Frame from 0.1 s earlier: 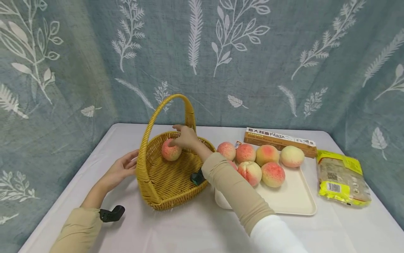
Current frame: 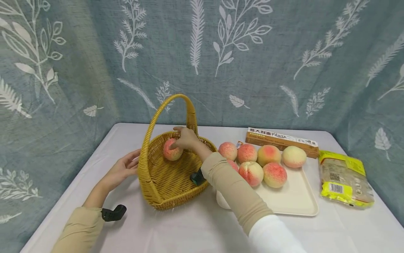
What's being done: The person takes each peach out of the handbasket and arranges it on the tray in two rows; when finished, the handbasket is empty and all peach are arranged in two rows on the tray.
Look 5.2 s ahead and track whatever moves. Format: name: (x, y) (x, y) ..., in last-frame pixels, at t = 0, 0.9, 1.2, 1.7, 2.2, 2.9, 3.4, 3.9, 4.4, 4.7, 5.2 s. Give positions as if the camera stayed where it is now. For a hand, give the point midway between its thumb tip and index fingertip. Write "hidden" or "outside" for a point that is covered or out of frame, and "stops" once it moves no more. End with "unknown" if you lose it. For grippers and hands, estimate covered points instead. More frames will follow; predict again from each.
pink-red speckled peach: (172, 150) (172, 151) (175, 152) (178, 142) (195, 143) (249, 138) (290, 152) (304, 166) (302, 172) (300, 174) (298, 173)
right hand: (164, 137) (164, 150) (167, 150) (173, 140) (191, 140) (245, 137) (283, 150) (296, 163) (293, 169) (291, 170) (289, 169)

